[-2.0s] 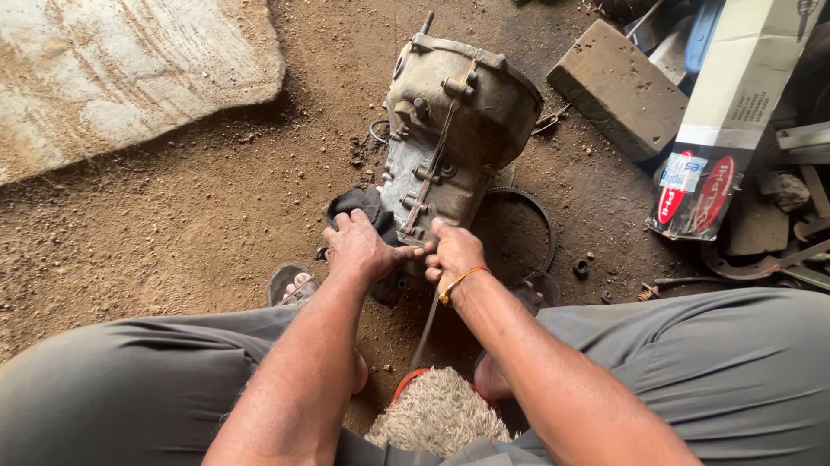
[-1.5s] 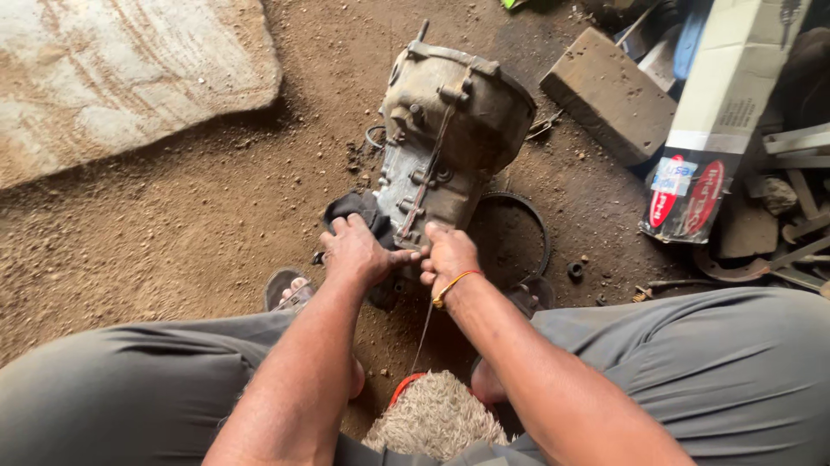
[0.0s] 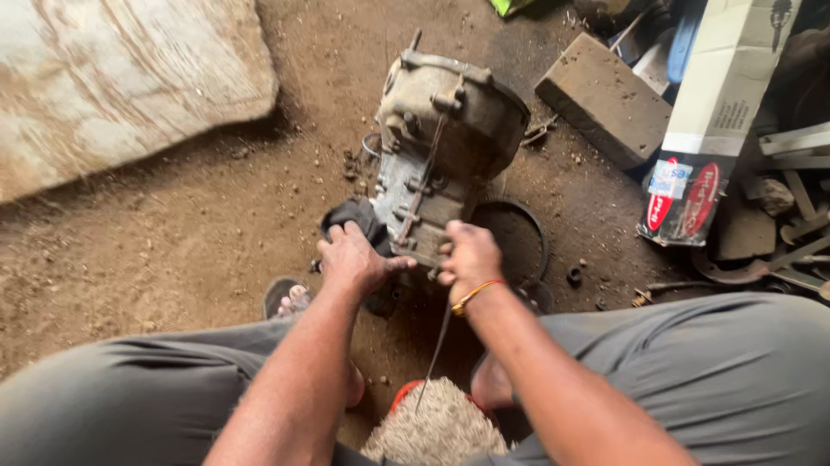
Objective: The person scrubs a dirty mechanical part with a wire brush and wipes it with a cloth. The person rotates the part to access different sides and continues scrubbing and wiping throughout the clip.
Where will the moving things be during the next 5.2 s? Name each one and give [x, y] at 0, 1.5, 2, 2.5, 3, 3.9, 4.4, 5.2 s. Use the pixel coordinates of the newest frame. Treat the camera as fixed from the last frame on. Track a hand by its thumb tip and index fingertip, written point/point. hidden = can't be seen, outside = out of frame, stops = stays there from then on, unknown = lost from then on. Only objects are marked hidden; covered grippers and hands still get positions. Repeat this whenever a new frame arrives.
thin metal hacksaw blade: [445, 324] [425, 304] [405, 293] [410, 291] [440, 301] [481, 209] [470, 205] [454, 202]
right hand: [454, 227]/[451, 230] [451, 218]/[452, 225] [427, 214]/[429, 222] [436, 208]/[435, 216] [467, 219]/[463, 227] [492, 211]/[486, 203] [485, 206]/[478, 201] [464, 209]/[459, 202]

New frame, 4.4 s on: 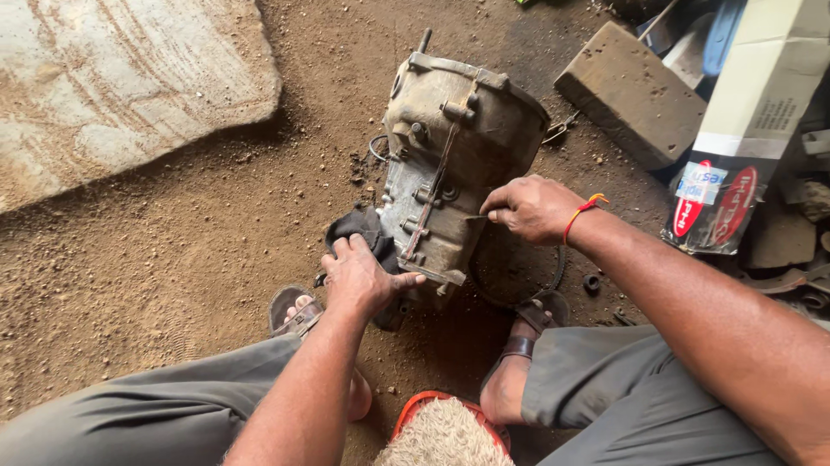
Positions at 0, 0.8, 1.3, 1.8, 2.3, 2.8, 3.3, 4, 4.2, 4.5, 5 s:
thin metal hacksaw blade: [477, 217] [460, 213] [468, 224] [471, 217] [473, 219] [461, 229] [472, 220] [527, 311] [519, 311] stops
right hand: [493, 219]/[485, 213] [470, 222]/[466, 213] [480, 224]/[476, 218] [487, 223]/[481, 216] [487, 226]/[481, 218] [472, 231]/[466, 224] [485, 226]/[480, 217] [479, 226]/[478, 228] stops

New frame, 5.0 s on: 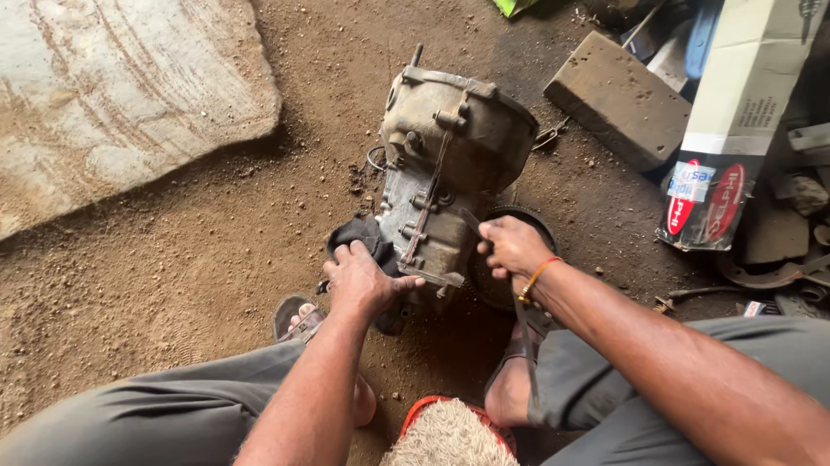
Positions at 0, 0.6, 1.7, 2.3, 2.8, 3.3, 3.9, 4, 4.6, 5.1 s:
thin metal hacksaw blade: [521, 315] [516, 311] [481, 226] [475, 227] [465, 227] [471, 228] [584, 263] [588, 261] [584, 279] [569, 277]
right hand: [483, 228]/[482, 229] [481, 227]/[479, 229] [494, 235]/[490, 222] [486, 236]/[482, 224] [477, 236]/[473, 226] [482, 234]/[480, 225] [481, 235]/[478, 225] [480, 236]/[478, 226] [493, 232]/[501, 225] [484, 232]/[493, 226]

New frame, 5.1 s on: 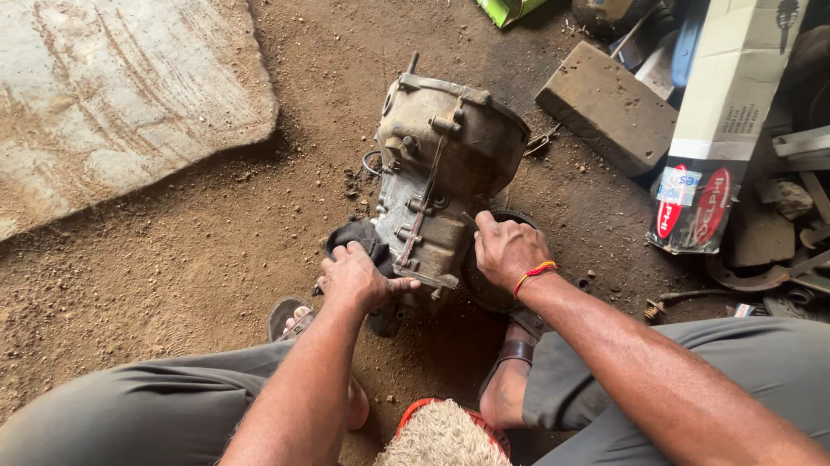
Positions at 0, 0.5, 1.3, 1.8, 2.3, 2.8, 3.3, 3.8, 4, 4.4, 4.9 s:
thin metal hacksaw blade: [560, 277] [557, 276] [562, 262] [565, 252] [570, 249] [575, 246] [552, 310] [566, 285] [558, 283] [555, 279] [556, 276]
right hand: [478, 233]/[486, 228] [476, 230]/[485, 227] [474, 226]/[481, 224] [483, 226]/[483, 223] [465, 243]/[469, 235] [485, 225]/[489, 227] [450, 268]/[455, 259] [467, 246]/[463, 233] [459, 245]/[456, 231] [457, 244]/[452, 234] [456, 248]/[452, 239]

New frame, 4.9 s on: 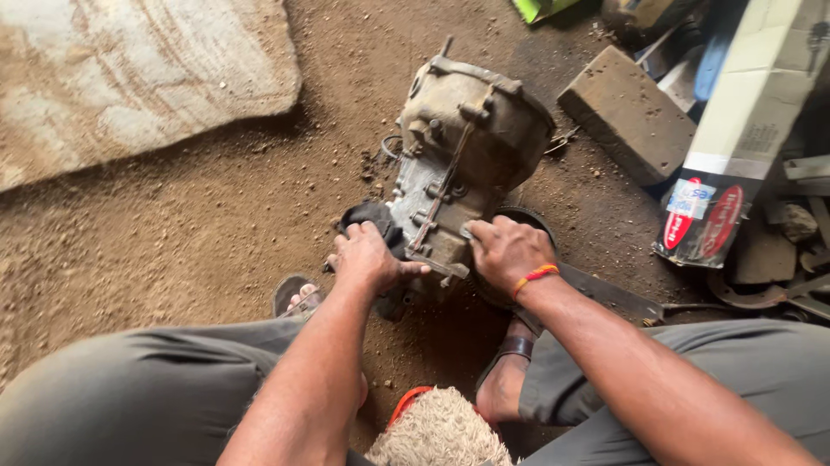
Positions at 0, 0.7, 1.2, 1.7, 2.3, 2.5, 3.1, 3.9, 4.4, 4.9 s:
thin metal hacksaw blade: [571, 277] [548, 289] [565, 275] [553, 262] [534, 279] [542, 281] [536, 224] hidden hidden [536, 224]
right hand: [472, 240]/[468, 231] [449, 259]/[448, 248] [458, 259]/[454, 256] [462, 270]/[456, 264] [448, 262]/[441, 253] [456, 258]/[451, 243] [456, 259]/[445, 250] [457, 252]/[440, 245] [469, 257]/[454, 252] [467, 262]/[451, 255]

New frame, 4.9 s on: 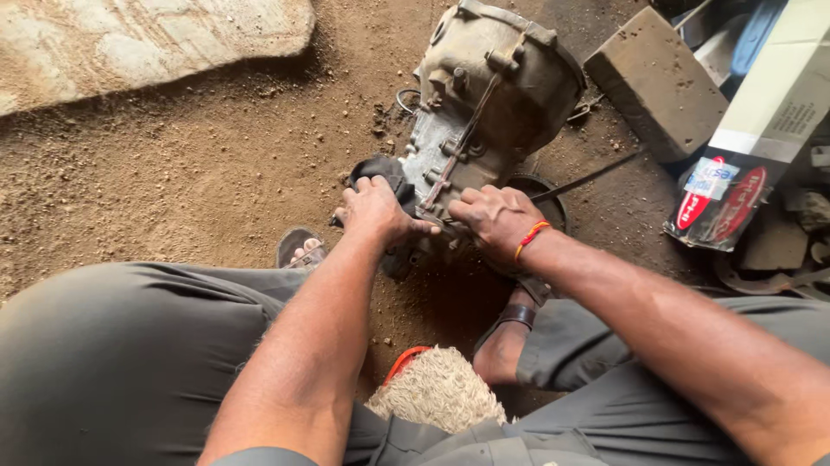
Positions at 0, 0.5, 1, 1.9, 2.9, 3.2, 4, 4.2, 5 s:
thin metal hacksaw blade: [551, 193] [537, 172] [548, 191] [545, 255] [538, 244] [544, 247] [544, 245] [540, 242] [543, 238]
right hand: [476, 229]/[460, 221] [465, 215]/[459, 205] [466, 200]/[464, 191] [464, 217]/[467, 207] [457, 206]/[461, 198] [457, 206]/[460, 196] [462, 199]/[467, 192] [458, 205]/[464, 199] [455, 205]/[457, 195]

